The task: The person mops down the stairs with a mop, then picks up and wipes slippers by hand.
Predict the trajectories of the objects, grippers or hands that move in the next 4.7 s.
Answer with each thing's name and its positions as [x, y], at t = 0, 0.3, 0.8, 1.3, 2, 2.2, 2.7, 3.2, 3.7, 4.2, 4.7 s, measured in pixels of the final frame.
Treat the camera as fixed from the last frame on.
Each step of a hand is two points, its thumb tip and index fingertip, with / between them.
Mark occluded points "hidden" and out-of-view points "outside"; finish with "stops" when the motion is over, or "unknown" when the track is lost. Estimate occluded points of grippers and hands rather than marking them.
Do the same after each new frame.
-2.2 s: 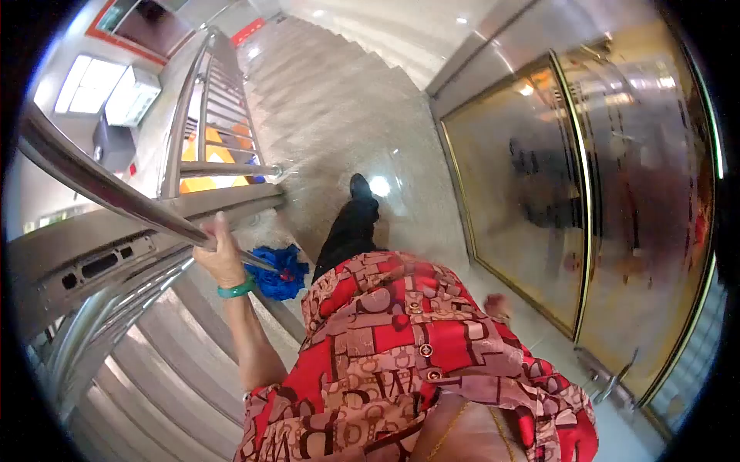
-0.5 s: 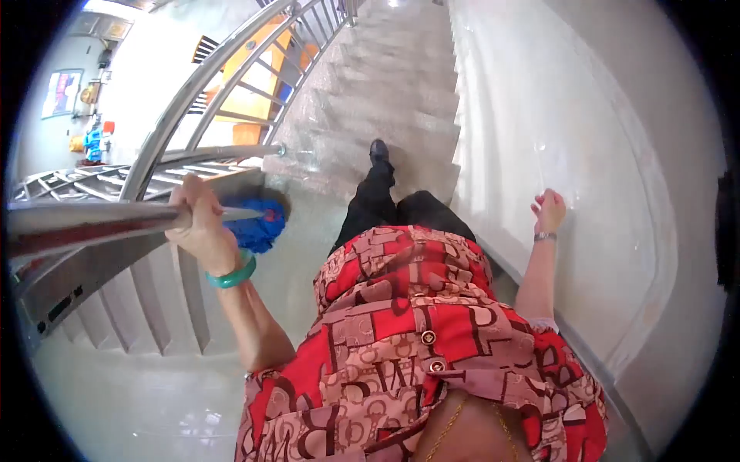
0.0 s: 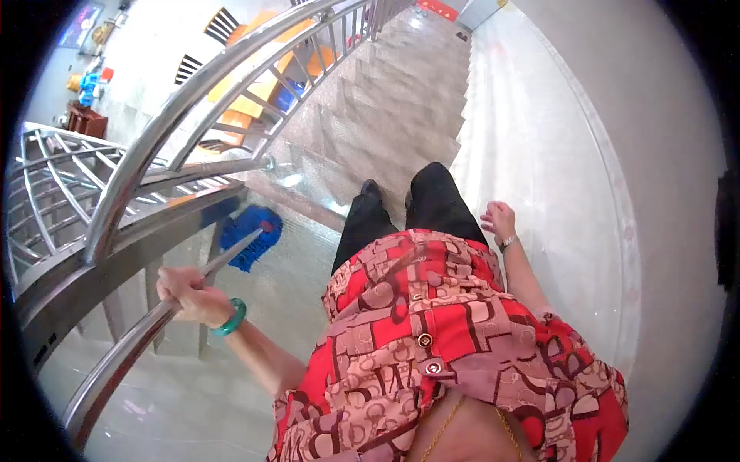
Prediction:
blue cloth mop with metal handle: [252, 236] [240, 235] [210, 268] [189, 352] [188, 348] [184, 339] [176, 320] [176, 343] [211, 376] hidden hidden
left hand: [162, 269]/[185, 287] [128, 320]/[155, 333] [107, 347]/[123, 353] [137, 452]/[127, 439] outside unknown
right hand: [489, 204]/[488, 205] [478, 193]/[477, 193] [477, 193]/[477, 193] [444, 142]/[441, 140] [192, 118]/[197, 113] unknown

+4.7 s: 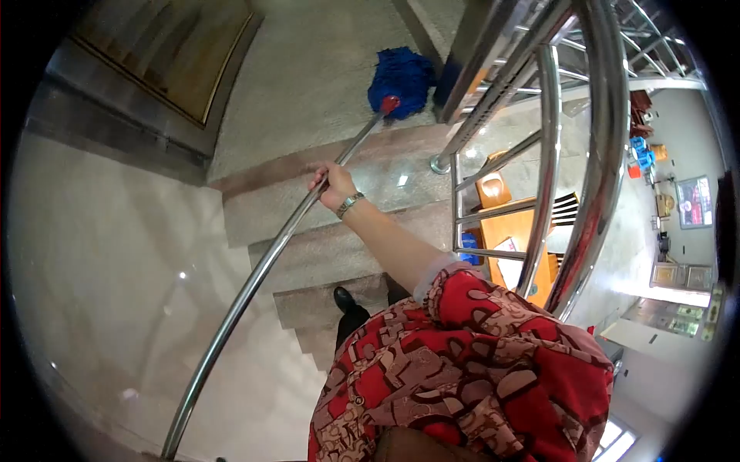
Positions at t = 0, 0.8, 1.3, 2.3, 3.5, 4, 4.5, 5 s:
blue cloth mop with metal handle: hidden [268, 162] [221, 217] [279, 223] [263, 269] [266, 270] [223, 304] [235, 323]

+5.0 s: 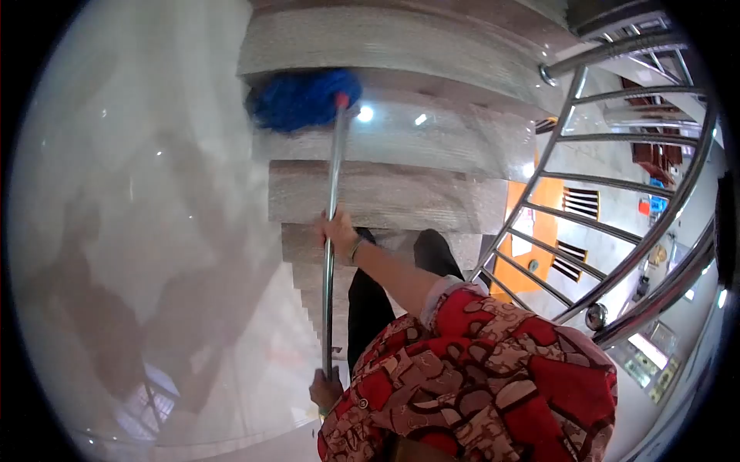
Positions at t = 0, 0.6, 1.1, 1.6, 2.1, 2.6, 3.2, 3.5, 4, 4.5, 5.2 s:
blue cloth mop with metal handle: [310, 99] [481, 125] [450, 126] [402, 115] [512, 128] [426, 140] [299, 120] [312, 91] [435, 112] [472, 113] [292, 122]
left hand: [337, 369]/[327, 381] [397, 314]/[384, 316] [366, 395]/[357, 398] [354, 366]/[346, 374] [417, 302]/[407, 302] [374, 394]/[363, 401] [361, 387]/[355, 397] [348, 347]/[340, 359] [399, 286]/[385, 291] [407, 297]/[395, 304] [375, 336]/[371, 350]
right hand: [316, 225]/[324, 221] [458, 187]/[460, 191] [400, 256]/[396, 263] [357, 216]/[361, 219] [476, 184]/[480, 187] [377, 255]/[380, 254] [281, 249]/[288, 248] [313, 175]/[316, 188] [427, 167]/[427, 179] [420, 204]/[424, 212] [316, 270]/[318, 270]

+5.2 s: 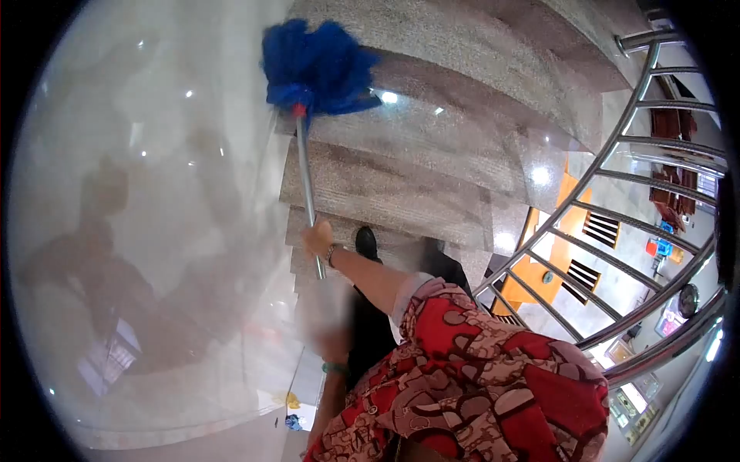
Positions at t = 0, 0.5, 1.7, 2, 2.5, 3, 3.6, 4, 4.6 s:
blue cloth mop with metal handle: [314, 72] [372, 88] [457, 116] [339, 83] [429, 95] [509, 122] [498, 82] [311, 48] [443, 110]
left hand: [343, 321]/[335, 336] [361, 315]/[349, 324] [379, 337]/[367, 342] [337, 324]/[330, 335] [384, 313]/[367, 316] [417, 306]/[402, 305] [370, 339]/[358, 339] [349, 342]/[344, 352] [402, 317]/[386, 319]
right hand: [300, 233]/[303, 234] [353, 215]/[361, 213] [397, 236]/[397, 239] [304, 210]/[308, 219] [411, 204]/[412, 209] [467, 220]/[467, 224] [382, 232]/[386, 231] [296, 243]/[297, 242] [433, 208]/[431, 212]

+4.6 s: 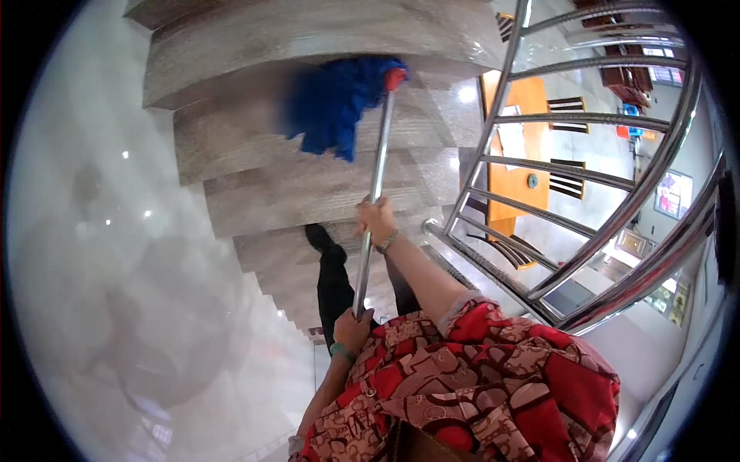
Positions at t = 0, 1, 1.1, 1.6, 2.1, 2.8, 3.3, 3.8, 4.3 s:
blue cloth mop with metal handle: [343, 99] [371, 102] [336, 110] [239, 124] [370, 108] [384, 108] [436, 83] [243, 123] [336, 114]
left hand: [371, 308]/[359, 313] [350, 352]/[342, 358] [344, 357]/[340, 364] [327, 340]/[327, 350] [372, 299]/[365, 301] [364, 316]/[356, 319] [362, 314]/[354, 312] [326, 340]/[326, 351] [363, 316]/[351, 323]
right hand: [366, 197]/[365, 201] [337, 255]/[337, 263] [314, 260]/[316, 272] [265, 263]/[269, 262] [374, 194]/[377, 198] [379, 220]/[380, 220] [365, 206]/[370, 206] [268, 264]/[270, 264] [351, 217]/[354, 216]

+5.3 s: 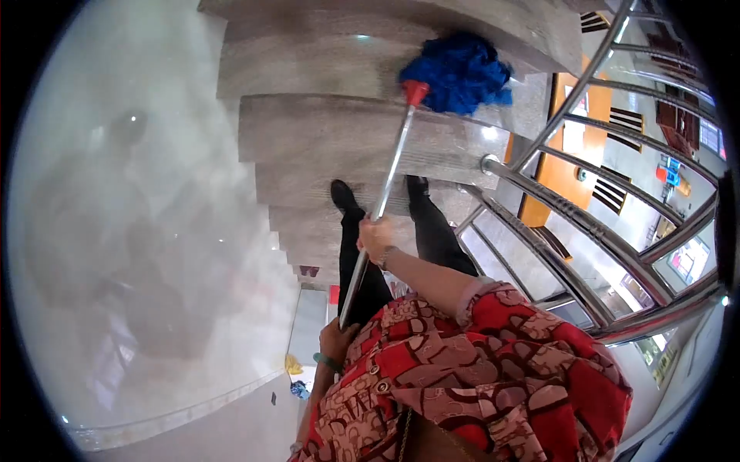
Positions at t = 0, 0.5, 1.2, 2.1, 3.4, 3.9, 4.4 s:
blue cloth mop with metal handle: [453, 75] [272, 51] [453, 74] [475, 73] [336, 38] [490, 83] [464, 81]
left hand: [358, 325]/[347, 325] [329, 299]/[326, 309] [413, 271]/[399, 271] [392, 294]/[379, 293] [382, 285]/[366, 289] [441, 253]/[424, 253] [397, 286]/[380, 287]
right hand: [364, 218]/[365, 219] [263, 206]/[268, 201] [441, 172]/[442, 176] [434, 196]/[435, 200] [359, 166]/[365, 161] [468, 155]/[472, 161] [413, 181]/[416, 181]

